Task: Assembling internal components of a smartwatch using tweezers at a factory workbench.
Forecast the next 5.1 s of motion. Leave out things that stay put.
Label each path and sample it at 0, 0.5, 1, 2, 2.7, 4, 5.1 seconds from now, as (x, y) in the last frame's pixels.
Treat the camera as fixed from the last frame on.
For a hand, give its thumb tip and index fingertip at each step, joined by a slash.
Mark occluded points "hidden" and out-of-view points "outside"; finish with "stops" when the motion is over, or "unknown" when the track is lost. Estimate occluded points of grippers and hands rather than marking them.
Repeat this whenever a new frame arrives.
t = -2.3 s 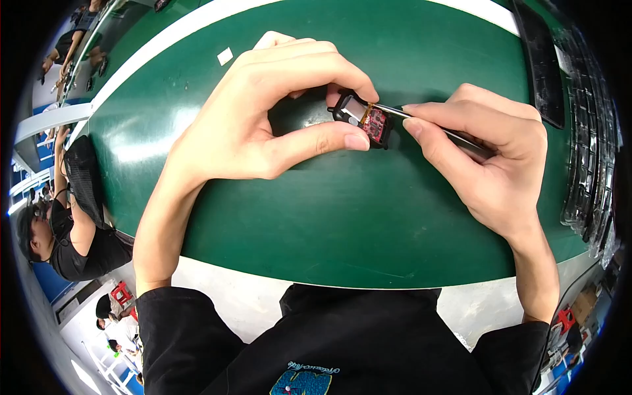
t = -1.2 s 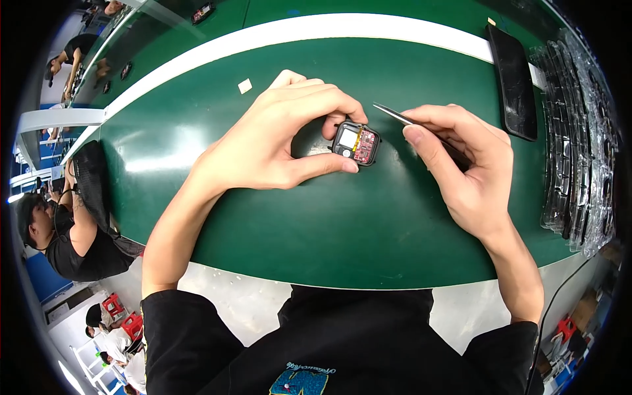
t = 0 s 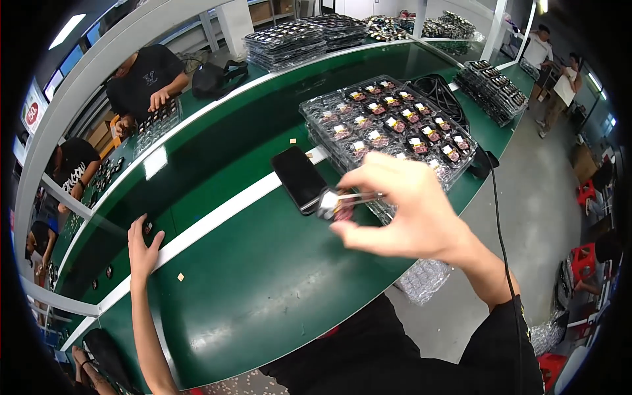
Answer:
metal tweezers: (363, 197) (467, 161) (290, 269) (257, 264) (259, 262) (257, 267) (257, 267)
open black smartwatch case with red circuit board: (336, 205) (442, 164) (434, 164) stops
open black smartwatch case with red circuit board: (148, 228) (166, 227) (226, 267) (238, 278) (238, 277) (236, 282) (235, 282)
left hand: (158, 235)/(146, 218) (171, 234)/(165, 214) (240, 285)/(220, 246) (242, 298)/(233, 265) (240, 296)/(230, 265) (238, 300)/(232, 271) (238, 298)/(232, 272)
right hand: (347, 224)/(353, 195) (442, 169)/(452, 158) (285, 276)/(282, 268) (257, 266)/(248, 264) (259, 265)/(247, 260) (257, 270)/(248, 266) (257, 270)/(247, 267)

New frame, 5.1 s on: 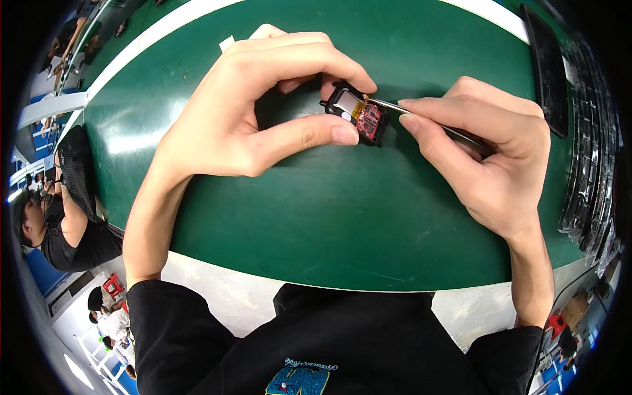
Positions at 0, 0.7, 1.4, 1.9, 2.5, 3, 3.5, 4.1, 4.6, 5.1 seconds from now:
metal tweezers: (427, 120) (433, 129) (405, 124) (418, 100) (392, 114) hidden hidden (451, 107) (442, 142) (433, 137)
open black smartwatch case with red circuit board: (357, 113) (356, 116) (359, 112) (363, 106) (375, 135) hidden hidden hidden hidden hidden
open black smartwatch case with red circuit board: hidden hidden outside outside outside outside (326, 23) (372, 111) (371, 123) (371, 120)
left hand: (340, 149)/(360, 90) (336, 149)/(360, 91) (338, 147)/(367, 88) (343, 148)/(383, 73) (302, 123)/(342, 55) outside (307, 50)/outside (345, 152)/(394, 71) (357, 169)/(378, 95) (353, 170)/(374, 93)
right hand: (418, 123)/(407, 105) (423, 123)/(411, 107) (416, 134)/(410, 118) (401, 128)/(405, 82) (381, 170)/(419, 108) unknown

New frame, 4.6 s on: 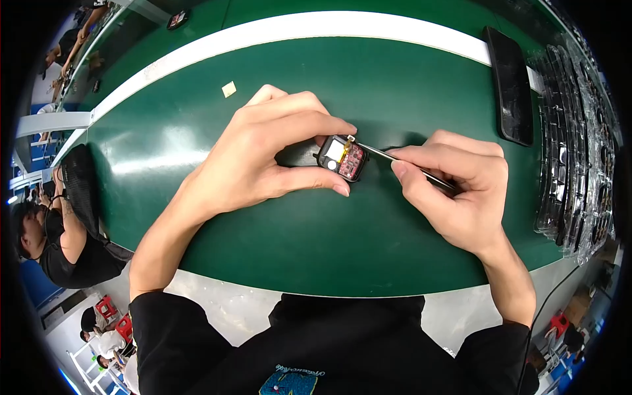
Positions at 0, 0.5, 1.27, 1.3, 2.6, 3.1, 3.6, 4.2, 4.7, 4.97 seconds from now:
metal tweezers: (405, 166) (398, 162) (396, 161) (396, 161) (400, 167) (400, 168) (399, 174) (390, 149) (345, 157) (528, 176)
open black smartwatch case with red circuit board: (342, 157) (342, 154) (341, 151) (341, 151) (337, 165) (336, 164) (338, 162) (343, 164) (346, 176) (584, 220)
left hand: (336, 194)/(350, 131) (333, 194)/(348, 130) (336, 182)/(341, 126) (336, 182)/(342, 126) (329, 200)/(341, 145) (330, 198)/(340, 145) (329, 197)/(342, 142) (335, 201)/(358, 130) (304, 186)/(336, 119) (290, 55)/(295, 16)
right hand: (403, 167)/(396, 156) (392, 161)/(386, 148) (393, 157)/(385, 140) (393, 156)/(384, 140) (394, 168)/(382, 156) (392, 168)/(383, 157) (392, 170)/(383, 157) (374, 177)/(382, 140) (340, 186)/(348, 146) (507, 197)/(546, 155)

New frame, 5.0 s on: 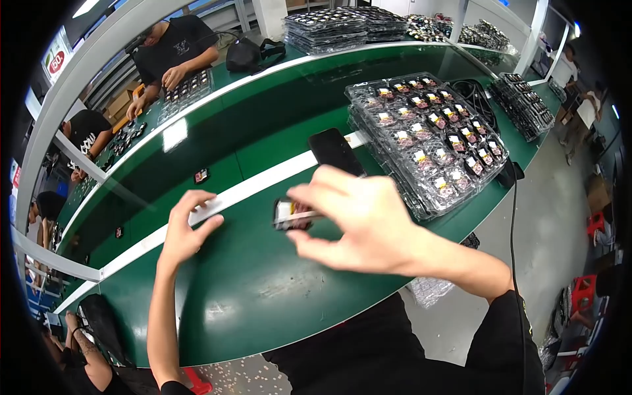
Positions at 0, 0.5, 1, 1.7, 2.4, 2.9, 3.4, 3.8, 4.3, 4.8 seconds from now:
metal tweezers: (304, 216) (417, 98) (304, 222) (292, 238) (290, 241) (285, 243) (292, 244) (291, 245) (293, 247) (291, 237)
open black smartwatch case with red circuit board: (292, 214) (402, 104) hidden hidden hidden hidden hidden hidden hidden hidden
open black smartwatch case with red circuit board: (201, 176) (205, 175) (263, 241) (266, 256) stops
left hand: (218, 222)/(212, 198) (211, 181)/(207, 164) (266, 263)/(252, 216) (270, 278)/(261, 244) (267, 275)/(258, 240) (266, 273)/(257, 242) (264, 280)/(259, 245) (267, 278)/(261, 246) (268, 278)/(262, 248) (271, 277)/(265, 240)
right hand: (302, 232)/(306, 201) (398, 100)/(411, 98) (298, 227)/(297, 220) (289, 240)/(282, 236) (289, 243)/(280, 239) (290, 243)/(276, 237) (290, 247)/(281, 242) (290, 247)/(280, 243) (291, 248)/(280, 243) (285, 249)/(278, 234)

